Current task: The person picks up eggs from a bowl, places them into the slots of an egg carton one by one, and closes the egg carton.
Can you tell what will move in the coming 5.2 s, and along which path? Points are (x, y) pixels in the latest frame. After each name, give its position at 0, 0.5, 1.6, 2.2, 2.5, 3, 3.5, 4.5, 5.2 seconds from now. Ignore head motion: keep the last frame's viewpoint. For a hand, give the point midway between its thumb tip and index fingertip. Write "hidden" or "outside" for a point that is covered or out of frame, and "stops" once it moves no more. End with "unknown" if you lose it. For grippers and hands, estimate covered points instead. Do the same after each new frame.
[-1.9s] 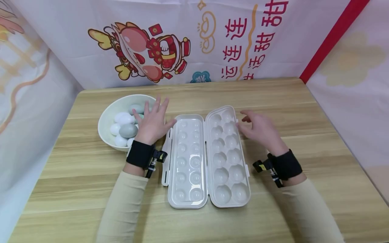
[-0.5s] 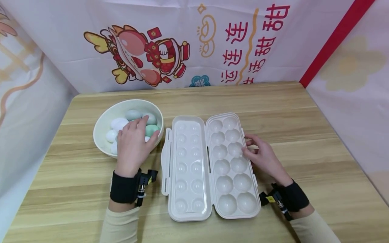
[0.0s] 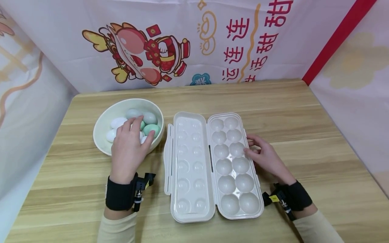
left hand: (146, 125) (158, 128) (165, 131) (161, 130) (162, 130) (144, 129) (129, 133) (129, 135) (129, 129)
right hand: (241, 142) (239, 143) (241, 138) (233, 147) stops

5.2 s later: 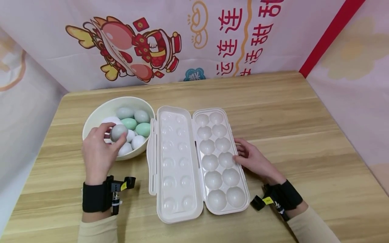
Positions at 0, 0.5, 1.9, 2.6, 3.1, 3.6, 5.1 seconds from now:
gray egg: (119, 132) (120, 115) (215, 90) (233, 95) (227, 98) (223, 103) (224, 117)
left hand: (118, 130) (119, 113) (215, 91) (232, 96) (227, 100) (220, 104) (222, 117)

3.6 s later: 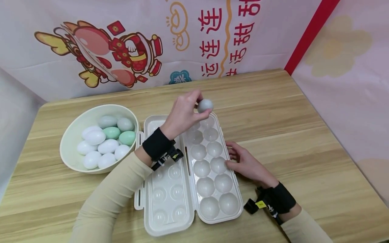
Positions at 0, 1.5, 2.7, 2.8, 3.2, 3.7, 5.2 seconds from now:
gray egg: (205, 106) (210, 120) (205, 121) stops
white egg: (95, 137) (95, 137) (95, 137) (95, 137) hidden hidden (104, 125)
left hand: (204, 107) (207, 119) (191, 113) (185, 111) (145, 106) (106, 137) (104, 128)

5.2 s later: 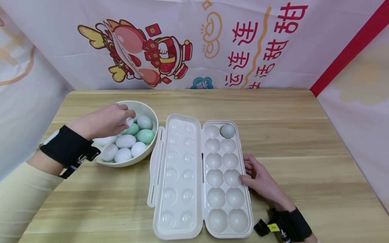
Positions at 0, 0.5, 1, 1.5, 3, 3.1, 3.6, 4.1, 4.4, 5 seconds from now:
white egg: (129, 122) (146, 109) (178, 106) (195, 108) (213, 127) (214, 128) (212, 131) stops
left hand: (130, 124) (147, 113) (177, 109) (193, 110) (213, 126) (213, 126) (213, 128) (214, 130) (214, 128) (206, 119)

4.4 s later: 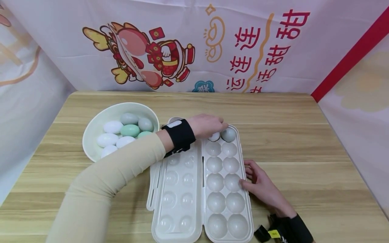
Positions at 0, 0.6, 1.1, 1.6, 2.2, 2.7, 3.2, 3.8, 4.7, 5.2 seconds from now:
left hand: (215, 131) (207, 122) (195, 120) (179, 112) (151, 105) (139, 117) (140, 130) (148, 137) (150, 139) (143, 138)

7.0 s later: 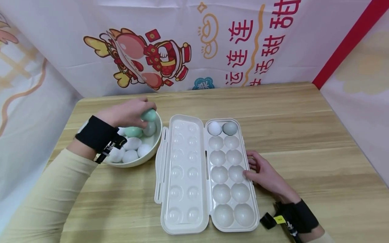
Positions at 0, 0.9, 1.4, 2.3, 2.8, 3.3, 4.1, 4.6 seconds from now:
mint green egg: (150, 115) (178, 114) (197, 121) (218, 134) (217, 143) (218, 145) stops
left hand: (150, 119) (177, 119) (194, 126) (216, 133) (216, 140) (213, 145) (217, 146) (219, 146)

